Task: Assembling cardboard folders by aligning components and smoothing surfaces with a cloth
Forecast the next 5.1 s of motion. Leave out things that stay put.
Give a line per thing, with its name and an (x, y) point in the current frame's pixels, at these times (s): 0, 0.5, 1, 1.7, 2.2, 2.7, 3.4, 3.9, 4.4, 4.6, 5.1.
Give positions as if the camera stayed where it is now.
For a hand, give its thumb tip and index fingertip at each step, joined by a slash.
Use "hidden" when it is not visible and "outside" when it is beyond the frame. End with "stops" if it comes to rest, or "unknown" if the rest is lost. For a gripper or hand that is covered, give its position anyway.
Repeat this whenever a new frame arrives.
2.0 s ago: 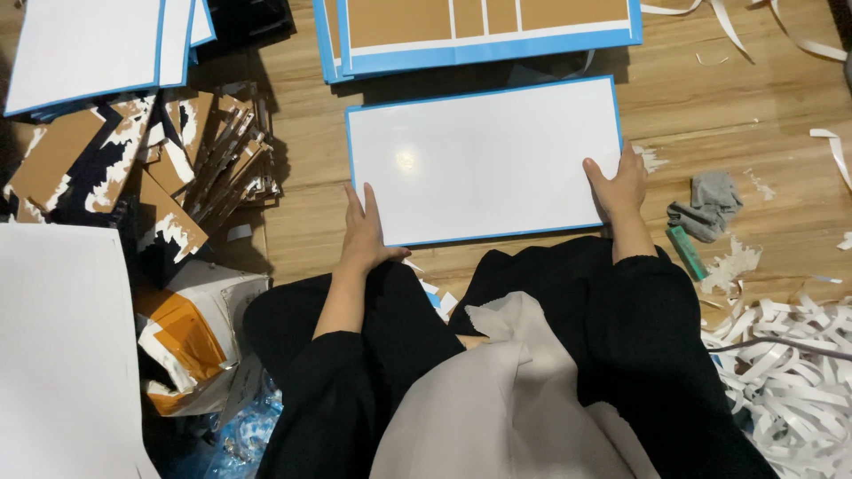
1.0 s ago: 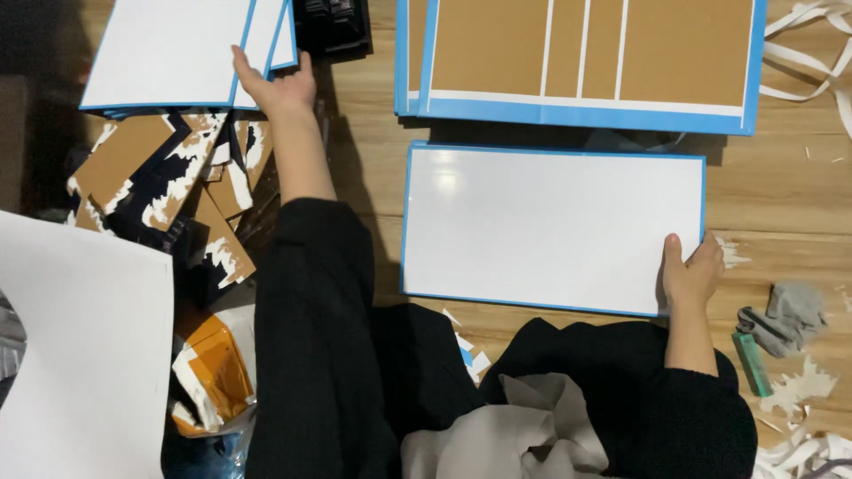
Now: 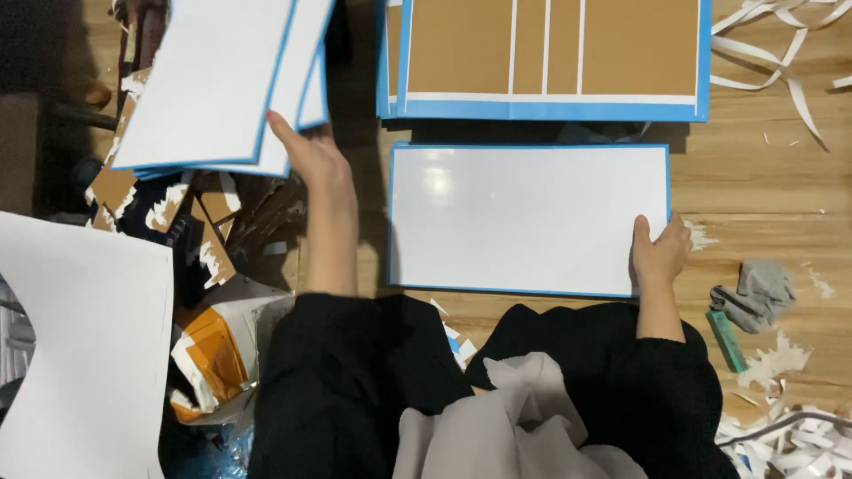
bunch of white folders with blue edges: (213, 73) (473, 235) (503, 250) (537, 203) (567, 214) (563, 203) (534, 218) (527, 217) (526, 219) (510, 226) (516, 232)
left hand: (262, 115)/(288, 116) (421, 376)/(425, 364) (348, 317)/(315, 304) (343, 274)/(315, 239) (399, 250)/(363, 210) (418, 233)/(392, 211) (417, 231)/(395, 218) (405, 229)/(391, 216) (407, 226)/(392, 217) (394, 235)/(378, 225) (476, 255)/(449, 217)
right hand: (641, 220)/(674, 216) (703, 234)/(670, 234) (627, 185)/(641, 181) (732, 177)/(746, 153) (727, 233)/(762, 202) (670, 226)/(712, 205) (650, 231)/(682, 224) (649, 231)/(669, 243) (673, 223)/(674, 240) (657, 227)/(659, 244) (581, 244)/(623, 205)

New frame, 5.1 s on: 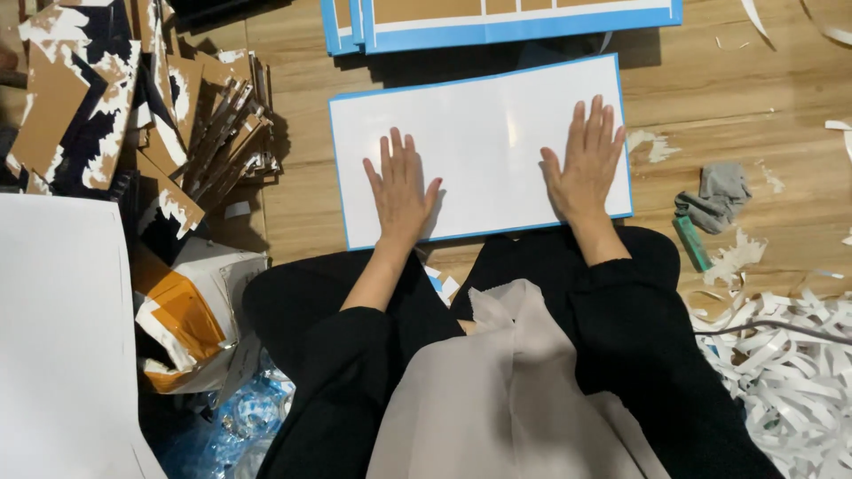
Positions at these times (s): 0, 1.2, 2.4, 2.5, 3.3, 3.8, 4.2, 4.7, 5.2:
brown cardboard cover with blue border: (516, 13) (516, 13) (516, 13) (516, 13) outside (480, 92) (474, 155) stops
left hand: (441, 176)/(408, 138) (465, 236)/(440, 172) (410, 186)/(370, 146) (404, 190)/(365, 153) (371, 10)/(375, 26) (331, 156)/(332, 155) (347, 221)/(331, 202) stops
right hand: (543, 148)/(580, 103) (542, 160)/(574, 123) (581, 161)/(630, 130) (581, 164)/(633, 137) (580, 130)/(602, 108) (645, 139)/(633, 139) (592, 165)/(625, 144) (602, 150)/(626, 130) (604, 144)/(626, 130)

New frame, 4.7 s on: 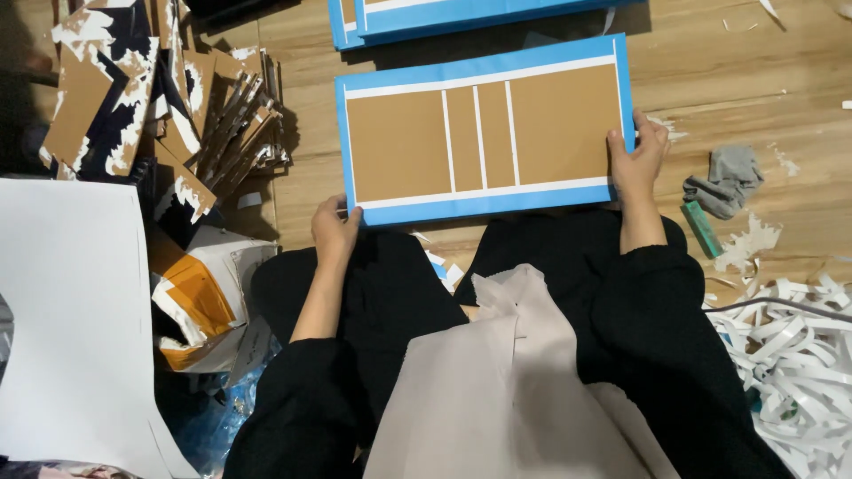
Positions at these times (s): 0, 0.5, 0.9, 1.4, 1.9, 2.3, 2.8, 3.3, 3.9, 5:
brown cardboard cover with blue border: (483, 136) (482, 134) (482, 130) (491, 57) outside outside outside outside outside outside
brown cardboard cover with blue border: hidden hidden hidden (491, 184) (491, 184) (482, 129) (500, 124) stops
left hand: (358, 210)/(346, 199) (358, 206)/(343, 194) (354, 201)/(339, 191) (315, 130)/(317, 113) (331, 124)/(308, 123) (363, 170)/(348, 160) (374, 167)/(363, 151) (416, 37)/outside (418, 31)/outside (383, 174)/(365, 152)
right hand: (612, 132)/(636, 112) (613, 126)/(636, 111) (620, 113)/(645, 103) (670, 101)/(705, 48) (653, 79)/(660, 69) (617, 130)/(628, 130) (640, 120)/(645, 124) (608, 47)/outside (589, 6)/outside (644, 147)/(660, 123)

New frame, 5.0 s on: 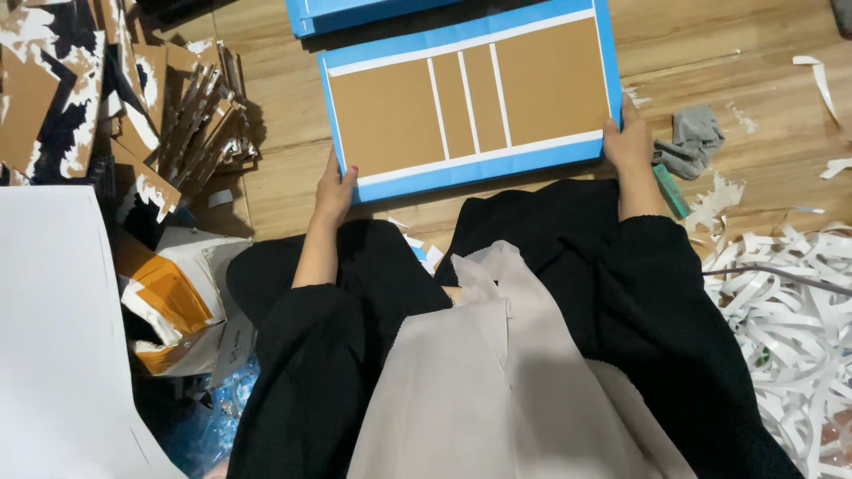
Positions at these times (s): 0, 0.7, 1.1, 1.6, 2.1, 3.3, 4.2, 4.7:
brown cardboard cover with blue border: (470, 102) (472, 101) (471, 102) (475, 93) (396, 114) stops
printed photo sheet with white back: hidden hidden hidden outside outside (631, 5) (546, 102) (517, 46)
left hand: (354, 164)/(334, 143) (356, 163)/(334, 136) (354, 165)/(332, 141) (359, 168)/(324, 146) (356, 161)/(332, 142) (529, 23)/outside (481, 219)/(475, 221) outside
right hand: (610, 119)/(624, 94) (612, 121)/(627, 99) (611, 113)/(627, 98) (651, 78)/(685, 66) (654, 64)/(668, 24) (517, 76)/(519, 76) (495, 283)/(484, 269) (652, 101)/(673, 86)

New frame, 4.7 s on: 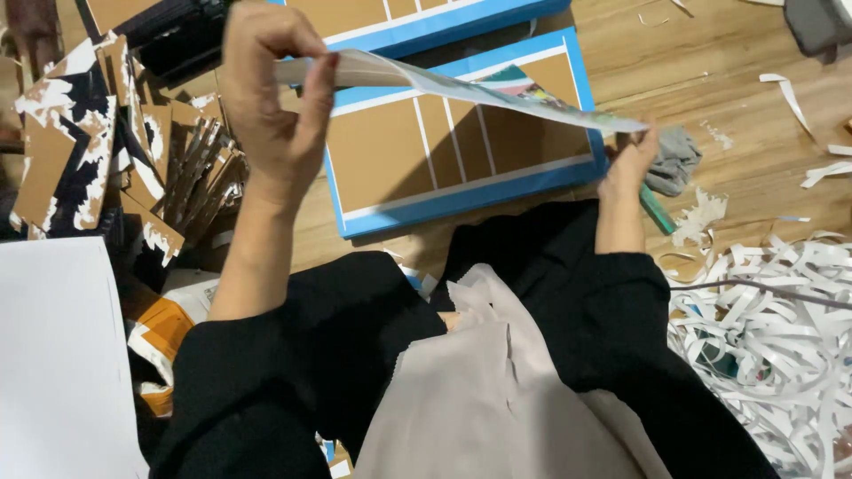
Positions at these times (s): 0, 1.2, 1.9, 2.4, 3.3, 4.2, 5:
printed photo sheet with white back: (479, 90) (422, 97) (455, 123) (455, 121) (459, 125) stops
left hand: (321, 46)/(317, 49) (225, 100)/(224, 102) (326, 154)/(326, 157) stops
right hand: (624, 125)/(642, 111) (612, 63)/(616, 66) (576, 79)/(592, 77) (575, 78)/(594, 80) (580, 82)/(600, 84) (575, 100)/(594, 79) (581, 89)/(592, 87)

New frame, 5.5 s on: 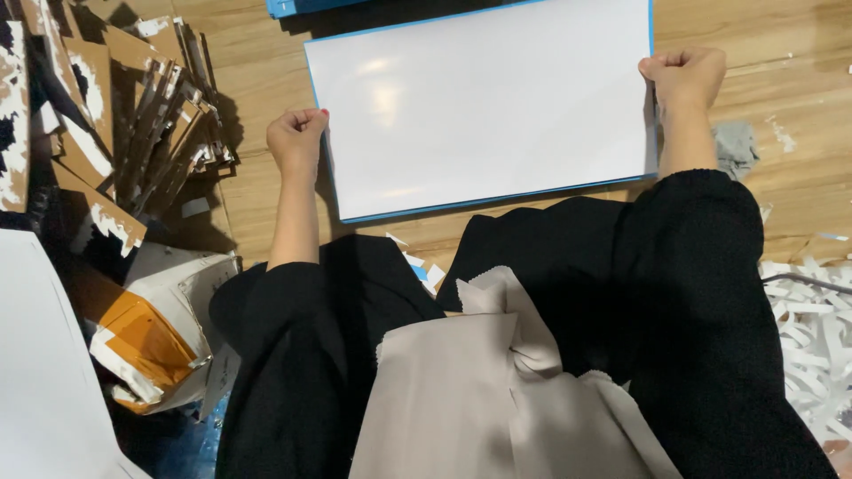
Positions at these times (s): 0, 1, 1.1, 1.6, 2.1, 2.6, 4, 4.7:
green utility cutter: hidden hidden hidden hidden (704, 251) (704, 251) (622, 174) (355, 264)
left hand: (323, 114)/(323, 119) (326, 116)/(323, 116) (325, 114)/(321, 116) (323, 120)/(309, 116) (462, 176)/(438, 132) (444, 190)/(412, 154) (363, 150)/(371, 135) (345, 141)/(356, 150)
right hand: (641, 73)/(659, 76) (650, 83)/(697, 66) (645, 70)/(686, 64) (645, 71)/(680, 70) (495, 163)/(536, 125) (695, 146)/(702, 125) (616, 171)/(636, 173) (381, 261)/(376, 248)

